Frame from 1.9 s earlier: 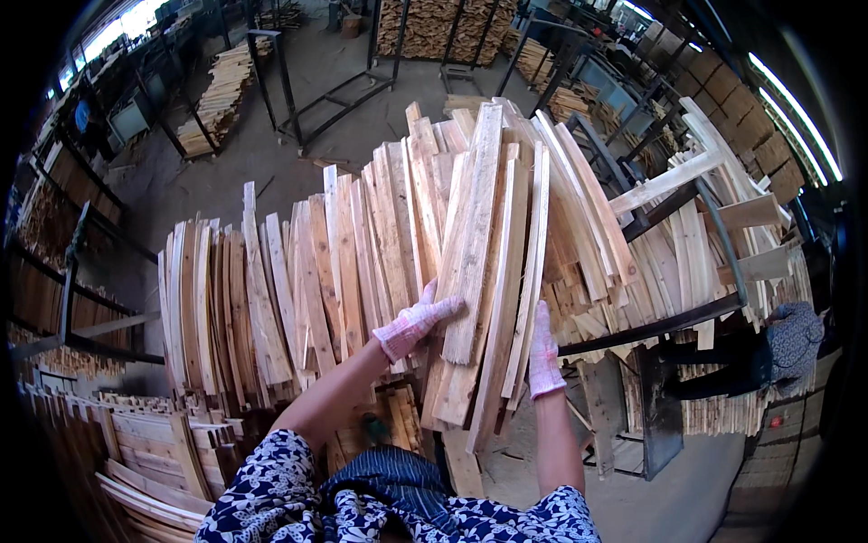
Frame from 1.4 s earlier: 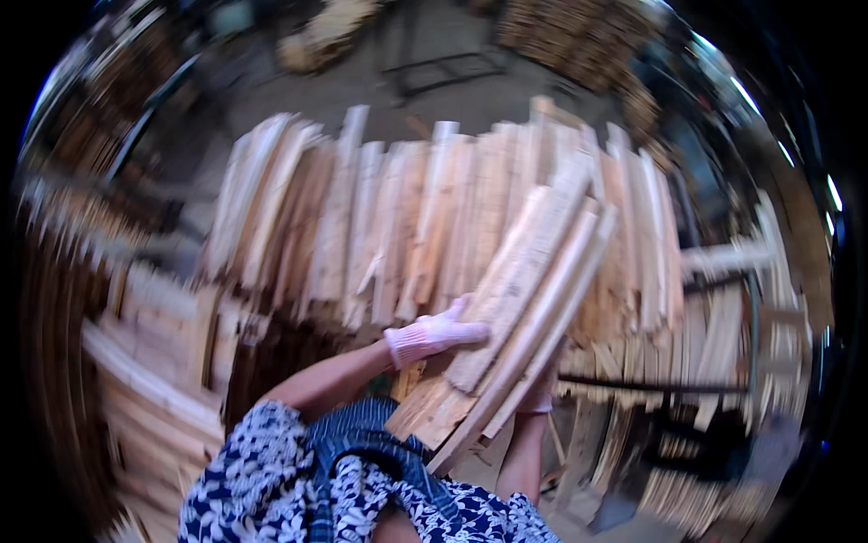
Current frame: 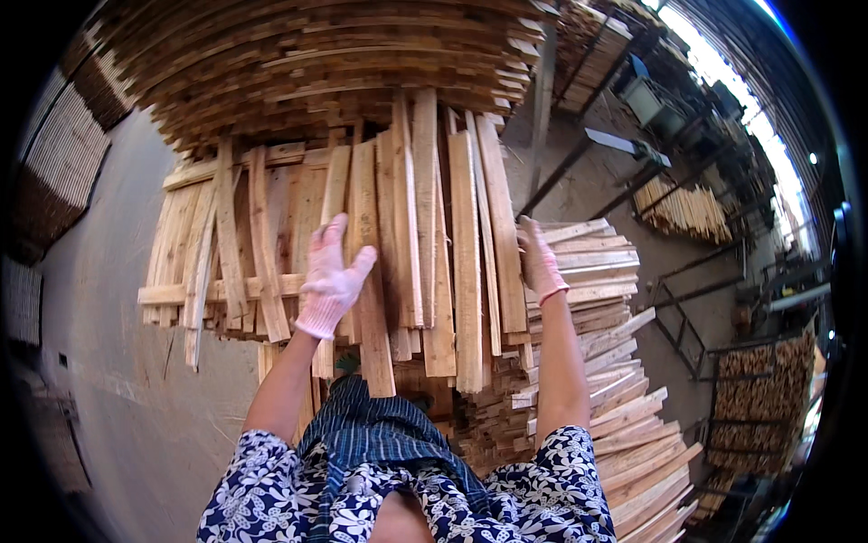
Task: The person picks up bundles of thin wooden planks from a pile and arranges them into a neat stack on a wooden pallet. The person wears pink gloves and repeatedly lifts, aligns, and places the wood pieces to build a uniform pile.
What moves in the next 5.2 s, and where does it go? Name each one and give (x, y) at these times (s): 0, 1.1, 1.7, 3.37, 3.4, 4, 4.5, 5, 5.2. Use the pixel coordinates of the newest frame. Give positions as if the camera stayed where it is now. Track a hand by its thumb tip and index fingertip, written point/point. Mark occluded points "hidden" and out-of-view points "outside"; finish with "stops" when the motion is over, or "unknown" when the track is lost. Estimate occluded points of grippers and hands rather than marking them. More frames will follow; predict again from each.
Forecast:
pale wide plank: hidden outside outside (690, 529) (689, 531) (689, 529) (692, 521) stops
left hand: (368, 253)/(337, 215) (590, 541)/(602, 535) outside/(622, 537) outside/(646, 534) outside/(644, 536) outside outside/(639, 540) outside outside/(644, 541)
right hand: (523, 222)/(504, 237) outside outside outside outside outside outside outside outside

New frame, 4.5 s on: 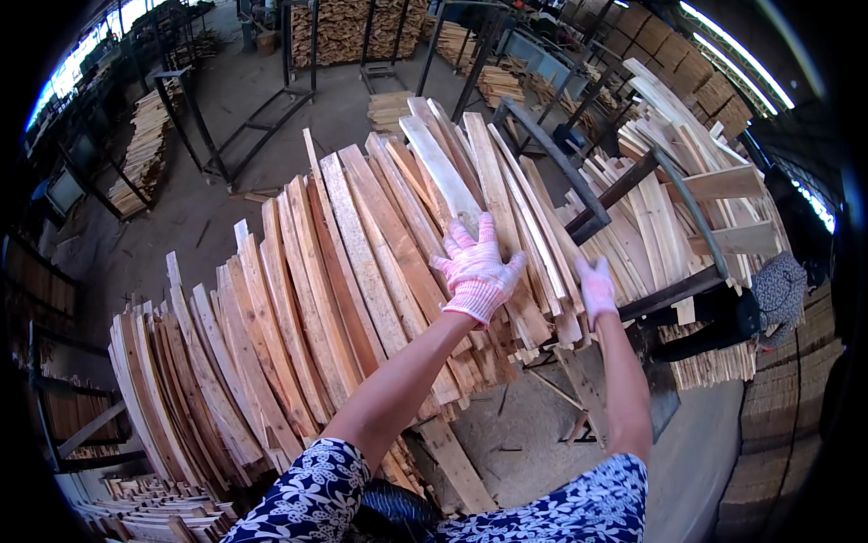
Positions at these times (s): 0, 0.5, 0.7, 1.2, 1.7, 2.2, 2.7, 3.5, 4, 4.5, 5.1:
pale wide plank: (442, 174) (452, 172) (446, 178) (433, 184) (422, 224) hidden hidden hidden hidden hidden hidden
bundle of wooden planks: (518, 224) (525, 228) (517, 234) (512, 248) (508, 301) (509, 280) (472, 301) (459, 314) (455, 302) (415, 378) (393, 391)
left hand: (518, 258)/(478, 216) (535, 259)/(492, 216) (530, 258)/(480, 212) (526, 274)/(466, 224) (500, 335)/(448, 268) (466, 286)/(416, 283) (441, 306)/(414, 286) (424, 330)/(397, 303) (399, 254)/(415, 263) (317, 366)/(357, 361) (308, 396)/(351, 391)
right hand: (579, 260)/(591, 263) (585, 261)/(574, 262) (584, 275)/(576, 273) (559, 292)/(555, 291) (532, 348)/(554, 330) (554, 280)/(554, 271) (536, 292)/(548, 279) (518, 309)/(544, 296) (530, 270)/(541, 280) (499, 353)/(523, 337) (486, 388)/(462, 375)

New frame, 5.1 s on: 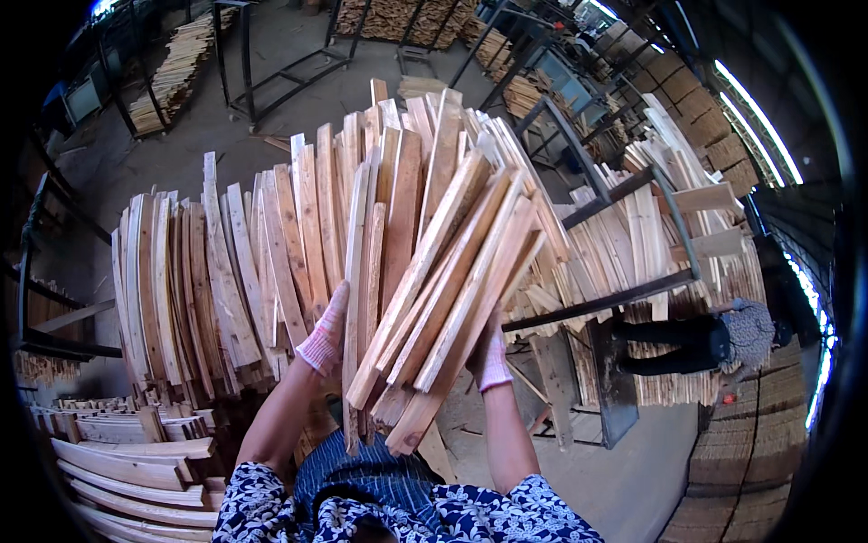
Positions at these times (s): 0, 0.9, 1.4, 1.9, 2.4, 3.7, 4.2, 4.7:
bundle of wooden planks: (427, 285) (417, 313) (411, 331) (358, 274) (131, 467) (140, 507) (152, 540) (150, 538)
long wooden plank: hidden hidden hidden hidden hidden hidden (143, 519) outside
left hand: (341, 284)/(373, 296) (332, 321)/(362, 328) (328, 342)/(356, 342) (278, 353)/(297, 322) (171, 537)/(166, 481) (125, 537)/(120, 528) outside/(151, 539) unknown
right hand: (499, 302)/(471, 300) (489, 343)/(457, 332) (489, 341)/(463, 319) (429, 277)/(411, 256) unknown

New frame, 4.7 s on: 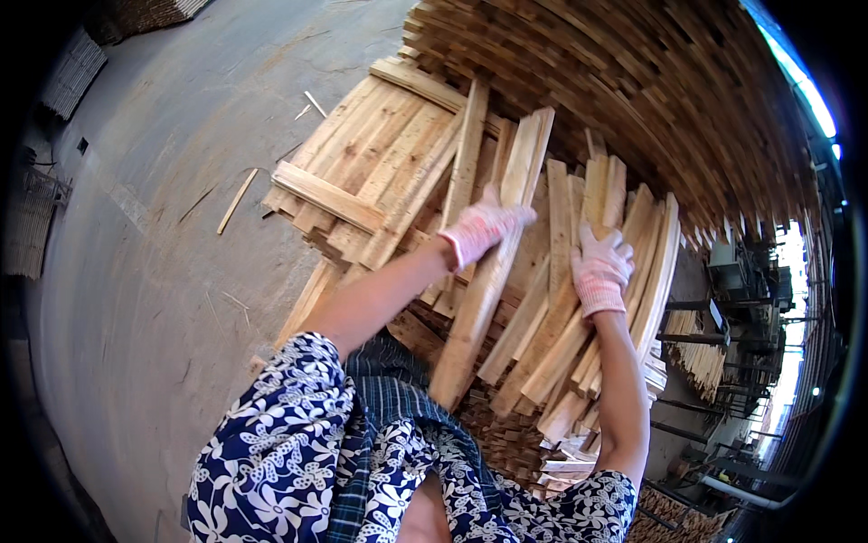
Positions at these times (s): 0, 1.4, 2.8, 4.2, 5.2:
bundle of wooden planks: (583, 299) (599, 268) stops
long wooden plank: (491, 261) (360, 117) stops
brown wooden plank: hidden (495, 225) (432, 176) (367, 146) (367, 146)
light wooden plank: hidden hidden hidden (415, 178) (395, 144)
left hand: (530, 214)/(493, 186) (441, 161)/(431, 118) (356, 174)/(365, 142) (352, 129)/(331, 120) (490, 225)/(496, 195)
right hand: (574, 254)/(590, 225) (495, 192)/(519, 166) (453, 168)/(485, 145) (406, 187)/(427, 187) (587, 314)/(634, 300)

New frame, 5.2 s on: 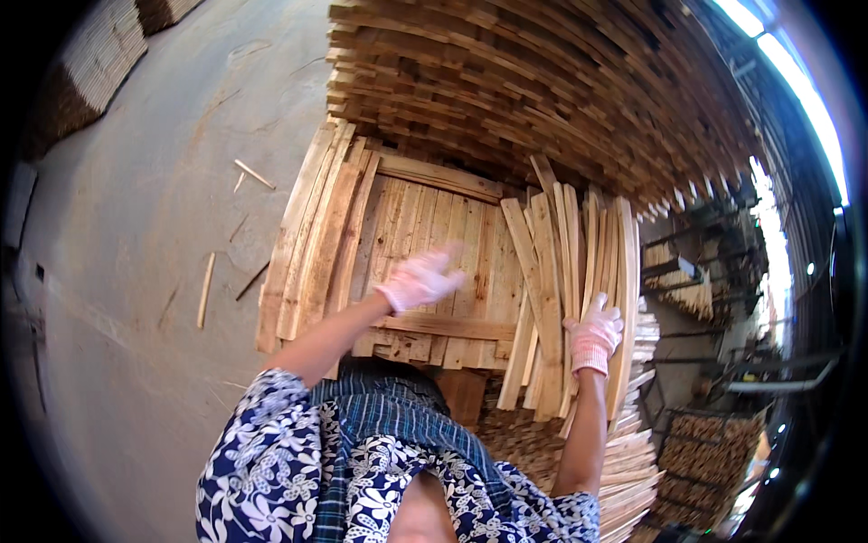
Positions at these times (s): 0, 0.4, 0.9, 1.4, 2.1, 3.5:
thin wooden plank: (521, 326) (522, 311) (406, 260) (358, 257) (374, 245) (374, 245)
flat wooden plank: (621, 305) (610, 316) (466, 272) (467, 265) (390, 261) (396, 256)
left hand: (460, 276)/(457, 242) (537, 288)/(518, 286) (424, 214)/(397, 190) (374, 237)/(365, 207) (301, 213)/(283, 214) (419, 243)/(402, 207)
right hand: (570, 323)/(609, 297) (615, 311)/(625, 297) (467, 284)/(475, 264) (446, 276)/(477, 239) (376, 255)/(406, 230) (456, 161)/(452, 167)

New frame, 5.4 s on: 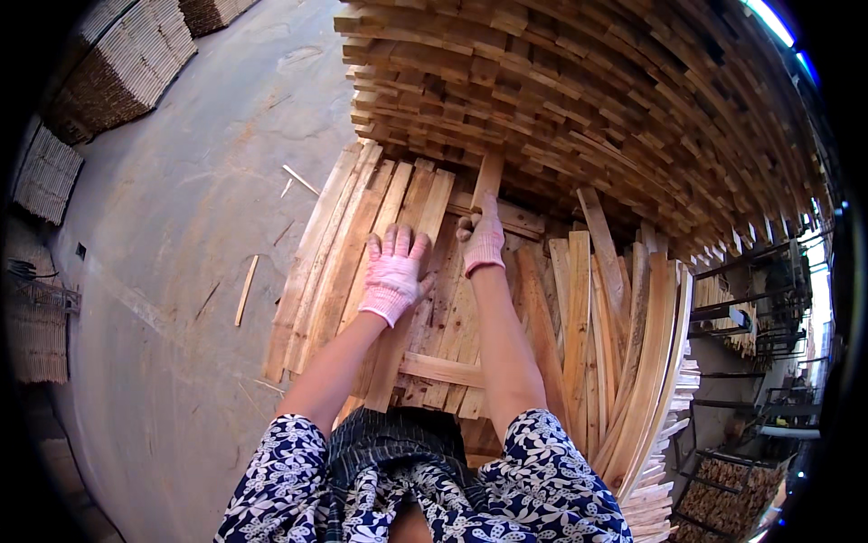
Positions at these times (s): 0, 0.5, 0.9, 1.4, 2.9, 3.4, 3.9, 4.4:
yellowish wooden plank: (578, 333) (578, 333) (578, 333) (578, 333) (492, 315) (438, 294) (445, 308) (422, 301)
reddish wooden plank: hidden hidden hidden hidden (653, 399) (548, 348) (514, 324) (437, 328)
left hand: (426, 280)/(418, 238) (431, 277)/(423, 236) (430, 273)/(420, 232) (471, 298)/(461, 256) (517, 291)/(502, 277) (456, 259)/(451, 229) (445, 255)/(436, 232) (311, 239)/(292, 233)
right hand: (489, 195)/(476, 210) (486, 227)/(484, 238) (538, 332)/(544, 308) (648, 355)/(684, 323) (661, 358)/(683, 323) (547, 301)/(561, 261) (505, 272)/(531, 246) (442, 259)/(470, 237)

